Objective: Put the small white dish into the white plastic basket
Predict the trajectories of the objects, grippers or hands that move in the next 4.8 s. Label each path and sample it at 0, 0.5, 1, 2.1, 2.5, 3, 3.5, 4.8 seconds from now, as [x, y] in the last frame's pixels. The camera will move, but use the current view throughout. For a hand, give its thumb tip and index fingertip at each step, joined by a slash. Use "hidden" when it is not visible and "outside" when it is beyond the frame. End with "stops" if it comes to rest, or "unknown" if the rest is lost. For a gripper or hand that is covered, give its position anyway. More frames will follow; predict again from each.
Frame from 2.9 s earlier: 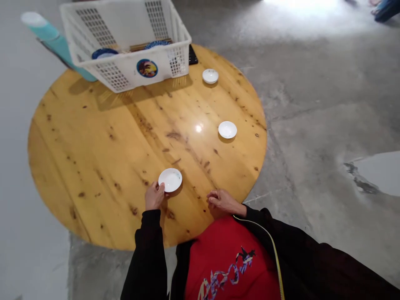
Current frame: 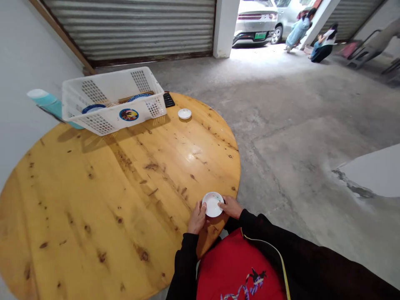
small white dish: [212, 204] [215, 202] [262, 162] [253, 107] [238, 95] [229, 89] [208, 90] [180, 112]
left hand: [206, 203]/[207, 203] [213, 199]/[210, 200] [261, 160]/[255, 164] [249, 105]/[249, 108] [236, 94]/[235, 98] [228, 87]/[225, 92] [208, 90]/[208, 94] [183, 112]/[183, 119]
right hand: [219, 204]/[219, 206] [223, 202]/[222, 204] [267, 161]/[267, 163] [255, 105]/[255, 110] [240, 92]/[240, 97] [229, 86]/[229, 91] [209, 88]/[209, 92] [179, 107]/[174, 112]

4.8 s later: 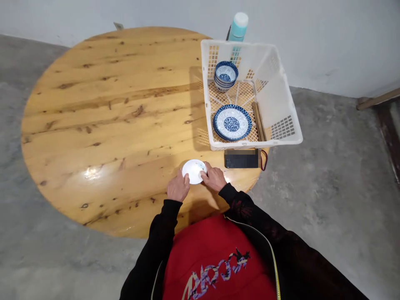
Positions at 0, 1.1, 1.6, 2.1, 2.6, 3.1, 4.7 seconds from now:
small white dish: [194, 171] [193, 172] [193, 191] [201, 194] [224, 182] [268, 127] hidden
left hand: [187, 174]/[182, 170] [187, 173]/[187, 171] [188, 190]/[190, 188] [195, 194]/[194, 193] [221, 183]/[217, 174] [252, 135]/[246, 126] [236, 123]/[226, 120]
right hand: [202, 171]/[204, 163] [202, 174]/[201, 172] [201, 192]/[203, 187] [212, 191]/[209, 189] [232, 186]/[227, 179] [281, 128]/[268, 130] unknown

